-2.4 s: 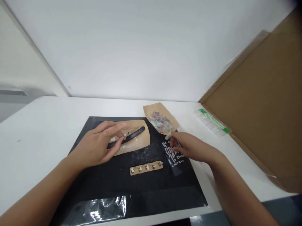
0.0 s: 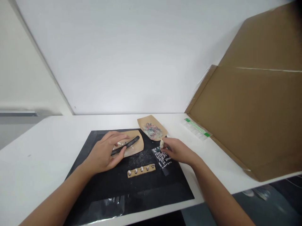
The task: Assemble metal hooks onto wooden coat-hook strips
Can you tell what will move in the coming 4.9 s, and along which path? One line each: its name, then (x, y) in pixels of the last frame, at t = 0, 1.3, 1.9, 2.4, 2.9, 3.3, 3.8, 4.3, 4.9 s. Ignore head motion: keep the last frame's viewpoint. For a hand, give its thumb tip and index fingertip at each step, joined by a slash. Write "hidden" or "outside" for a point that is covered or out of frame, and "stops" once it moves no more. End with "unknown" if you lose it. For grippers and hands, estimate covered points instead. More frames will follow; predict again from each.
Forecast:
tan strip with small metal fittings: (142, 171) (149, 168) (150, 168) (148, 167) stops
left hand: (123, 148)/(129, 137) (146, 167)/(149, 166) (146, 167)/(148, 166) (147, 166)/(147, 166) (146, 167)/(147, 156) (146, 167)/(147, 157) (146, 167)/(146, 158) (146, 167)/(146, 160) (145, 167)/(146, 161)
right hand: (163, 150)/(165, 150) (152, 162)/(157, 155) (150, 161)/(155, 151) (150, 164)/(154, 159) (148, 162)/(153, 158) (148, 163)/(155, 158) (149, 162)/(156, 153) (148, 163)/(153, 150) (148, 163)/(156, 153)

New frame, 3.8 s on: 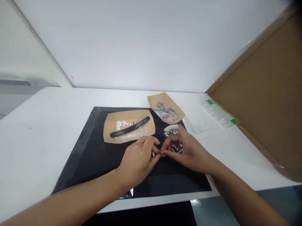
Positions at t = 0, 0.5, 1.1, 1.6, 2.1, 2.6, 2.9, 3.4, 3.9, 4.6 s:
left hand: (157, 153)/(159, 145) (157, 153)/(159, 147) (157, 153)/(158, 148) (158, 154)/(159, 151) (161, 154)/(163, 156) (160, 154)/(162, 156) (159, 153)/(161, 155) (158, 153)/(161, 154) (161, 155)/(163, 153) (164, 154)/(166, 147)
right hand: (162, 150)/(173, 140) (162, 152)/(169, 137) (162, 151)/(172, 140) (162, 146)/(168, 140) (182, 120)/(189, 127) (180, 134)/(182, 133) (180, 135)/(179, 135) (175, 139)/(175, 136) stops

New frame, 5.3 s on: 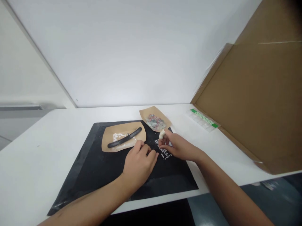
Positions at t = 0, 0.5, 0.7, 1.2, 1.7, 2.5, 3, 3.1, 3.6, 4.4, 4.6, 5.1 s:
right hand: (161, 146)/(162, 142) (161, 147)/(161, 143) (162, 148)/(162, 143) (159, 152)/(160, 145) (156, 153)/(157, 145) stops

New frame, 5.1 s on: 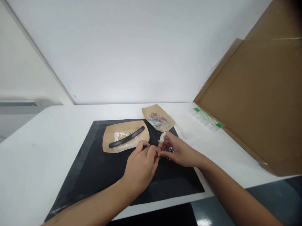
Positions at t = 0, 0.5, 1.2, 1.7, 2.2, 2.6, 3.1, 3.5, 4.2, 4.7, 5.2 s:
tan strip with small metal fittings: hidden hidden (157, 156) (156, 157) (156, 157) (156, 158) (146, 163) stops
left hand: (156, 156)/(159, 154) (155, 156)/(158, 155) (156, 156)/(158, 155) (159, 156)/(163, 155) (159, 158)/(163, 156) (154, 152)/(160, 146) (147, 144)/(147, 142) (139, 138)/(142, 134) (136, 138)/(139, 134) (128, 130)/(131, 126) (123, 129)/(126, 114)
right hand: (159, 155)/(163, 144) (159, 155)/(163, 145) (159, 145)/(164, 138) (163, 136)/(168, 132) (174, 125)/(174, 130) (180, 127)/(180, 114) (181, 123)/(184, 111) (178, 124)/(180, 112) (174, 128)/(175, 113) (171, 132)/(173, 114) (166, 135)/(169, 131)

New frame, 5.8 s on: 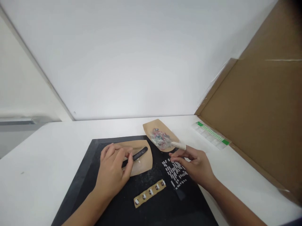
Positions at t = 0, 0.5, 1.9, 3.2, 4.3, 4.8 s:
small metal fitting with white top: (137, 202) (137, 202) (137, 202) (140, 188) (149, 172) (150, 174)
left hand: (130, 155)/(132, 153) (128, 159)/(140, 145) (136, 212)/(138, 199) (135, 192)/(140, 194) (144, 175)/(145, 174) (148, 178)/(151, 171)
right hand: (172, 156)/(173, 156) (173, 155)/(169, 157) (171, 154)/(175, 157) (146, 194)/(142, 175) (149, 177)/(152, 177) (152, 175)/(156, 181)

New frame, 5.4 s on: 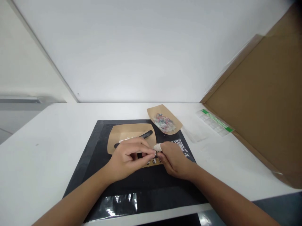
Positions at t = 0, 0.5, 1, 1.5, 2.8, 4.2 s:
right hand: (158, 153)/(159, 158) (158, 154)/(159, 159) (157, 162)/(158, 160) (156, 155)/(157, 158) (156, 156)/(164, 164) (155, 156)/(164, 163)

